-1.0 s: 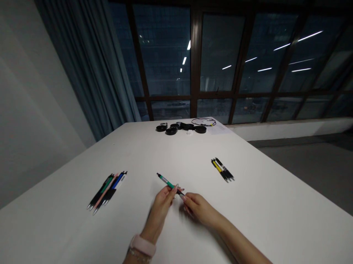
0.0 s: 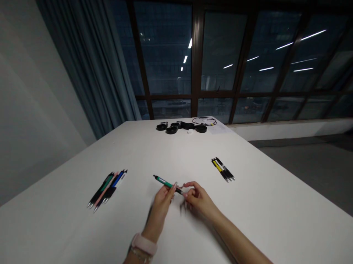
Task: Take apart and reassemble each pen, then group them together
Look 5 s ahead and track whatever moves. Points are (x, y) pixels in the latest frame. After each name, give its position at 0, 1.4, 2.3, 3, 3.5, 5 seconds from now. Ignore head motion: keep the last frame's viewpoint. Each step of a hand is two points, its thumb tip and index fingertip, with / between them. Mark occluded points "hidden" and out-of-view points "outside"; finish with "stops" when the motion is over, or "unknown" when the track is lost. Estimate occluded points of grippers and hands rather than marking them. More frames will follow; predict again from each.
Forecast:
green pen with black grip: (169, 185) (168, 186) (170, 187) (161, 184) (149, 183) (172, 187)
thin black ink refill: hidden hidden hidden (180, 190) (185, 180) (182, 190)
silver cone pen tip: (184, 194) (184, 194) (186, 195) (185, 191) (193, 183) hidden
left hand: (177, 185)/(177, 188) (182, 188)/(180, 192) (182, 188)/(181, 192) (172, 183)/(172, 187) (161, 180)/(161, 182) (177, 196)/(174, 184)
right hand: (183, 193)/(184, 189) (184, 190)/(183, 187) (185, 187)/(183, 191) (184, 190)/(185, 196) (192, 182)/(193, 187) (192, 194)/(190, 194)

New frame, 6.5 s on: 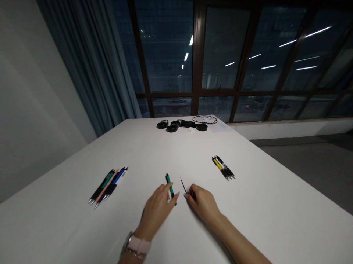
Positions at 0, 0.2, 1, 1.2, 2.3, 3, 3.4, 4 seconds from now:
left hand: (176, 194)/(173, 185) (176, 197)/(174, 189) (178, 194)/(176, 186) (177, 192)/(175, 186) (177, 198)/(176, 183) (176, 194)/(177, 183) (169, 186)/(172, 179) (165, 185)/(167, 183)
right hand: (189, 195)/(189, 196) (188, 196)/(188, 196) (191, 191)/(190, 190) (192, 191)/(191, 191) (193, 189)/(190, 190) (192, 190)/(191, 189) (193, 185)/(192, 185) (193, 186)/(189, 185)

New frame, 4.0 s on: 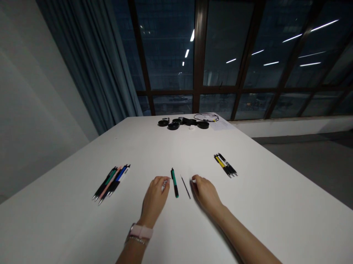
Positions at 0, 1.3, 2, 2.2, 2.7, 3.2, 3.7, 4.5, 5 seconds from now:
green pen with black grip: (175, 183) (175, 183) (175, 182) (175, 182) (173, 177) (155, 170) (156, 171) (172, 178) (174, 185)
thin black ink refill: (186, 187) (186, 187) (185, 185) (185, 186) (182, 182) (177, 185) (177, 185) hidden hidden
left hand: (168, 181)/(170, 180) (164, 179)/(161, 190) (177, 182)/(173, 189) (179, 184)/(175, 190) (174, 178)/(172, 189) (161, 171)/(163, 174) (161, 171)/(164, 174) (178, 180)/(181, 180) unknown
right hand: (196, 183)/(192, 182) (205, 178)/(202, 171) (186, 191)/(185, 180) (190, 190)/(185, 184) (191, 190)/(183, 183) (186, 192)/(181, 189) (186, 191)/(181, 188) (193, 184)/(190, 182) (191, 188)/(188, 187)

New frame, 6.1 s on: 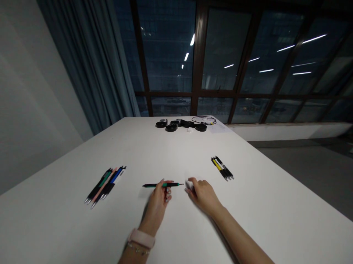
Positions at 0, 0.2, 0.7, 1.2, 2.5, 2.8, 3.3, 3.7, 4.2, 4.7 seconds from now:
green pen with black grip: (161, 185) (162, 185) (162, 185) (162, 185) (164, 186) (165, 186) (167, 187) (168, 188) (170, 189) (171, 190)
left hand: (167, 178)/(171, 183) (168, 179)/(171, 182) (169, 179)/(172, 182) (168, 180)/(172, 183) (170, 179)/(174, 184) (171, 179)/(176, 182) (173, 179)/(180, 181) (175, 180)/(181, 182) (176, 182)/(183, 182) (177, 182)/(184, 185)
right hand: (190, 189)/(189, 182) (193, 187)/(190, 184) (192, 185)/(191, 181) (193, 185)/(190, 179) (187, 188)/(184, 186) (186, 187)/(184, 186) (186, 186)/(187, 192) (187, 183)/(187, 193) (189, 182)/(189, 197) (192, 179)/(191, 197)

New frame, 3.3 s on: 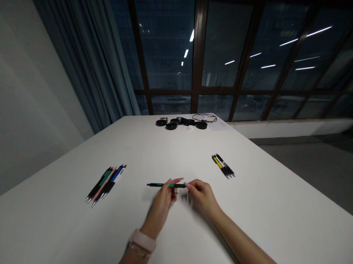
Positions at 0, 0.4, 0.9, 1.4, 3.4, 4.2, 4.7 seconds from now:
right hand: (186, 184)/(187, 191) (188, 182)/(187, 192) (189, 180)/(190, 196) (192, 177)/(192, 196) (190, 180)/(193, 194) (189, 180)/(190, 188) (190, 178)/(191, 196)

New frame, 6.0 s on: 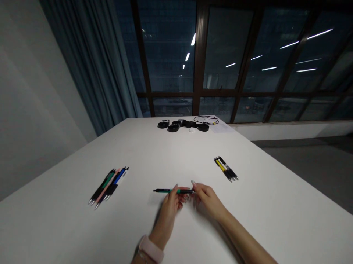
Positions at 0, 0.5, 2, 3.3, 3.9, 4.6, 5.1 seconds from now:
green pen with black grip: (174, 191) (171, 192) (213, 168) (220, 168) stops
silver cone pen tip: (194, 191) (189, 193) hidden hidden (230, 182) stops
left hand: (180, 184)/(186, 191) (178, 183)/(184, 191) (181, 184)/(185, 188) (178, 184)/(177, 197) (174, 185)/(172, 199) (115, 188)/(107, 189) (119, 188)/(110, 192)
right hand: (192, 184)/(193, 199) (189, 191)/(191, 197) (221, 174)/(221, 178) (223, 174)/(225, 181) (208, 181)/(211, 190) (211, 182)/(213, 190) (211, 181)/(214, 189)

